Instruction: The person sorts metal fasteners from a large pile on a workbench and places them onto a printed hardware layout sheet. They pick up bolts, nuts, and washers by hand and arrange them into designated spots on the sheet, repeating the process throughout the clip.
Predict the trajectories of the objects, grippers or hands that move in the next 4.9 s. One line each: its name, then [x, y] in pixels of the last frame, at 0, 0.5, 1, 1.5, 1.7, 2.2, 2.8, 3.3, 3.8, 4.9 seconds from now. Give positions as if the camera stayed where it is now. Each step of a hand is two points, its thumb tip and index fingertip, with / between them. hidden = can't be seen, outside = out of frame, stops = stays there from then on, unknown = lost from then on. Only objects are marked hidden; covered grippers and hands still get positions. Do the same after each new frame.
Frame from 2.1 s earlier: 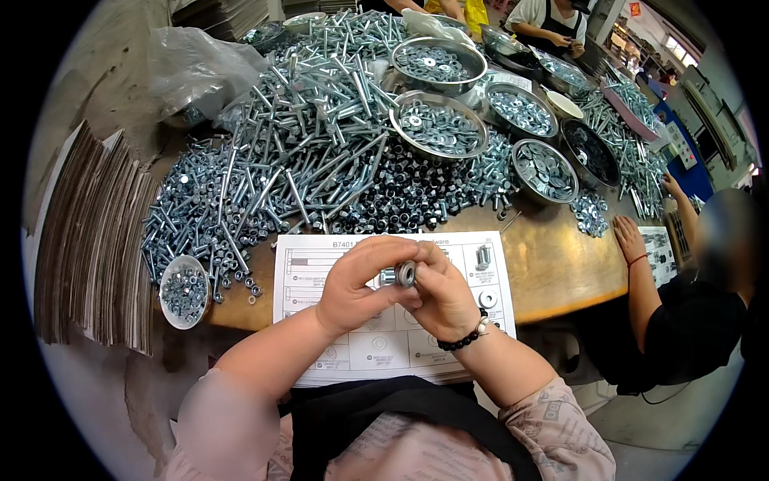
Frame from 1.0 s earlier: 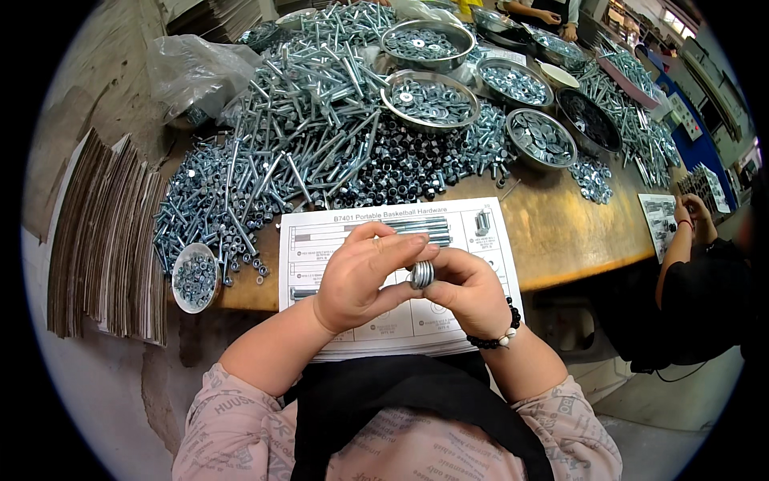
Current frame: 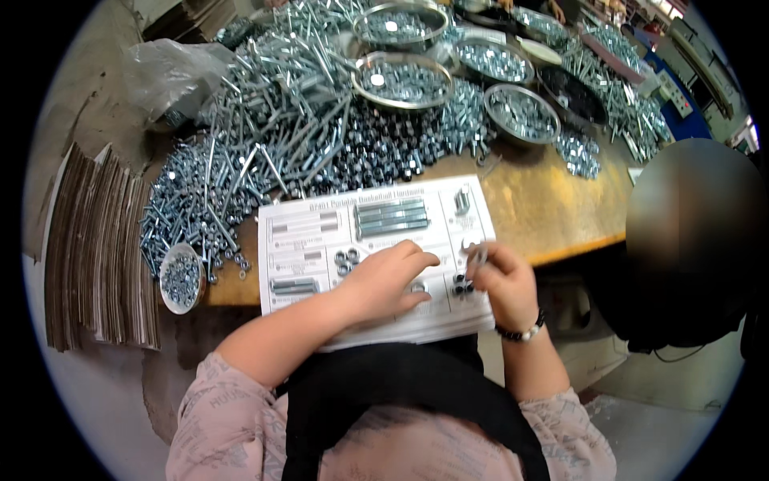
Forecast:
printed hardware layout sheet: [376, 260] [376, 260] [376, 260] [376, 260] [376, 260] [376, 260] [376, 260] [376, 260] [390, 258] [441, 252]
stack of silver washers: [417, 289] [417, 289] [417, 289] [417, 289] [417, 289] [417, 289] [417, 289] [417, 289] [417, 289] [492, 279]
silver washer: [479, 256] [411, 295] hidden hidden hidden hidden hidden hidden hidden hidden
large flat washer: hidden hidden hidden hidden [416, 93] [381, 112] [322, 236] hidden hidden hidden
left hand: [422, 296]/[435, 262] [403, 300]/[424, 274] [297, 237]/[297, 213] [268, 234]/[266, 218] [267, 234]/[265, 218] [277, 228]/[274, 204] [332, 250]/[317, 218] [327, 265]/[310, 228] [274, 222]/[271, 204] [316, 218]/[322, 192]
right hand: [471, 271]/[463, 248] [411, 308]/[403, 289] [462, 58]/[468, 43] [437, 95]/[431, 92] [422, 95]/[417, 90] [382, 108]/[384, 102] [355, 216]/[345, 219] [348, 183]/[351, 176] [503, 214]/[501, 202] [563, 281]/[558, 266]

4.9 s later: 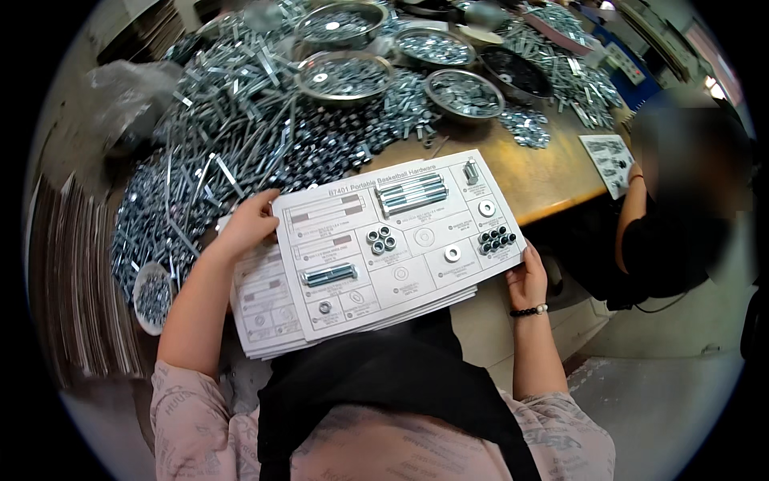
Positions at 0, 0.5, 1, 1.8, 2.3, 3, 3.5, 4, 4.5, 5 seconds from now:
printed hardware layout sheet: [400, 238] [483, 224] [523, 205] [526, 202] [525, 194] stops
stack of silver washers: [452, 254] [531, 238] [556, 221] hidden hidden hidden hidden hidden hidden hidden
short silver bolt: hidden hidden hidden hidden hidden hidden hidden [413, 117] [427, 120] [421, 182]
left hand: [274, 220]/[278, 195] [387, 191]/[391, 170] [455, 172]/[443, 160] [342, 213]/[339, 181] [323, 239]/[319, 207] stops
right hand: [526, 249]/[518, 235] [569, 246]/[568, 239] [591, 232]/[586, 225] [571, 176]/[574, 169] [438, 116]/[438, 111] [408, 120]/[409, 106] [415, 115]/[414, 108] [416, 124]/[414, 114] [430, 123]/[434, 121] [424, 179]/[421, 179]

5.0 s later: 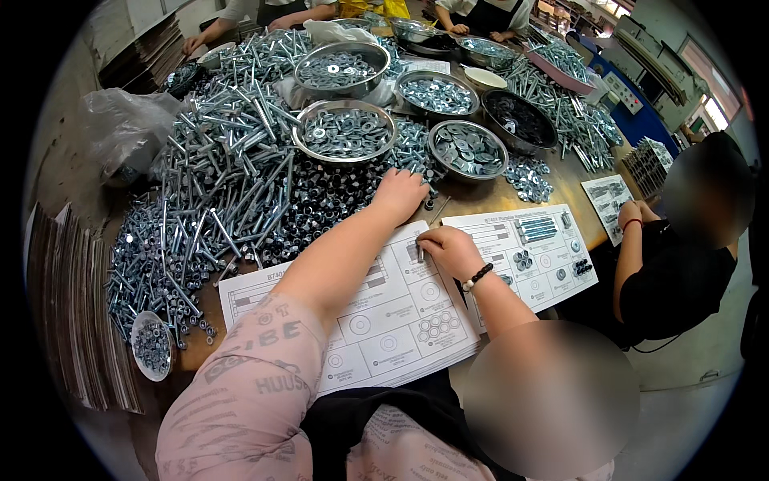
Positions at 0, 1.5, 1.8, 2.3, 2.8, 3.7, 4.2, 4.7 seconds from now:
pair of black lock nuts: hidden hidden hidden hidden [386, 232] [420, 323] [425, 332] [427, 335]
pair of black lock nuts: hidden hidden hidden [377, 187] [441, 264] [439, 321] [447, 327] [448, 328]
left hand: [416, 195]/[425, 188] [397, 255]/[393, 224] [349, 234]/[359, 230] [357, 230]/[358, 230] [381, 244]/[388, 230] [416, 332]/[421, 319] [413, 332]/[427, 322] [333, 234]/[344, 224]
right hand: [423, 243]/[420, 241] [424, 223]/[424, 215] [386, 203]/[386, 191] [374, 200]/[381, 186] [432, 277]/[432, 266] [445, 331]/[436, 317] [450, 330]/[444, 316] [374, 222]/[371, 211]

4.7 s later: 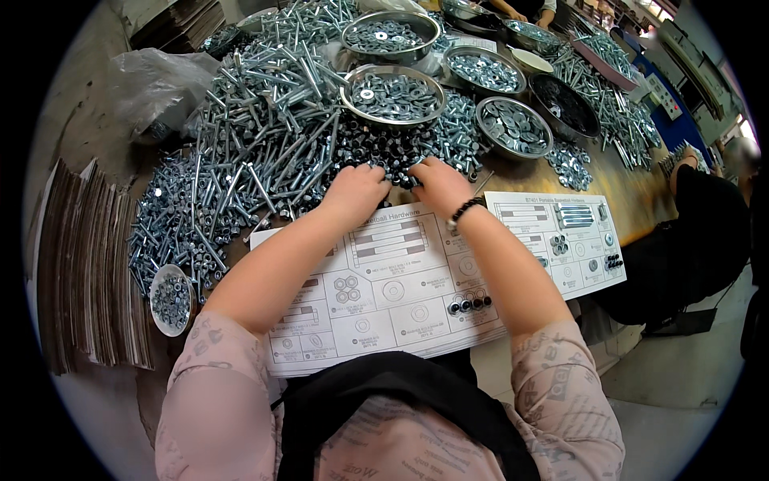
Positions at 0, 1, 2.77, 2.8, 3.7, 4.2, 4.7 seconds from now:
pair of black lock nuts: hidden [403, 207] [461, 300] stops
pair of black lock nuts: hidden [431, 197] [477, 296] stops
bunch of long bolts: hidden hidden hidden hidden hidden [319, 168] [392, 252]
long silver bolt: hidden hidden hidden hidden hidden [412, 173] [433, 209]
left hand: [374, 197]/[385, 188] [400, 218]/[405, 202] [433, 280]/[453, 266] [428, 275]/[448, 260] [303, 171]/[291, 168] [299, 187]/[296, 180] [377, 268]/[389, 242]
right hand: [416, 189]/[414, 177] [431, 208]/[430, 194] [499, 264]/[490, 257] [498, 259]/[490, 251] [332, 176]/[331, 176] [413, 161]/[414, 152] [427, 200]/[438, 190]

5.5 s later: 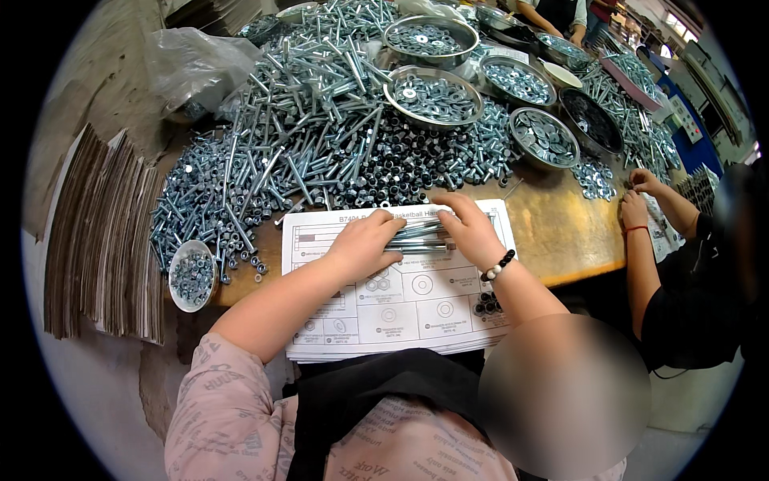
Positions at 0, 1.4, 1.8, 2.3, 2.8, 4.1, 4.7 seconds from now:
bunch of long bolts: [416, 238] [433, 236] [427, 237] [429, 237] [419, 236] stops
pair of silver hex nuts: hidden hidden hidden hidden hidden [262, 273] [385, 281]
pair of silver hex nuts: hidden hidden hidden hidden hidden [255, 274] [268, 259]
left hand: [397, 258]/[401, 223] [431, 233]/[437, 214] [407, 260]/[406, 222] [416, 255]/[417, 222] [301, 209]/[294, 186] [262, 283]/[250, 263] [274, 267]/[269, 253]
right hand: [440, 213]/[434, 196] [471, 212]/[462, 201] [478, 202]/[459, 198] [482, 203]/[453, 197] [460, 187]/[448, 180] [268, 265]/[265, 260] [396, 286]/[385, 276]

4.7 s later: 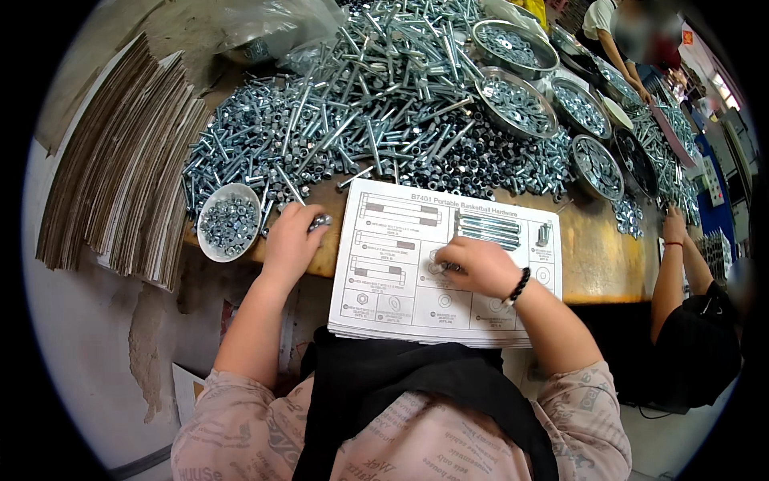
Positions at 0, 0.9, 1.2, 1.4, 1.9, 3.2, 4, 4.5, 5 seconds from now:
pair of silver hex nuts: [321, 221] [433, 261] stops
left hand: [325, 231]/[322, 215] [435, 279]/[443, 247] [351, 195]/[342, 179] [232, 155]/[226, 141] [226, 155]/[226, 153] [358, 266]/[363, 252] [293, 237]/[289, 224] [240, 214]/[239, 207] [341, 285]/[342, 271]
right hand: [450, 273]/[441, 261] [449, 276]/[450, 249] [469, 273]/[468, 247] [474, 268]/[473, 247] [455, 269]/[453, 248] [411, 293]/[414, 279] [423, 281]/[424, 258] [466, 264]/[470, 243] [501, 264]/[503, 246]

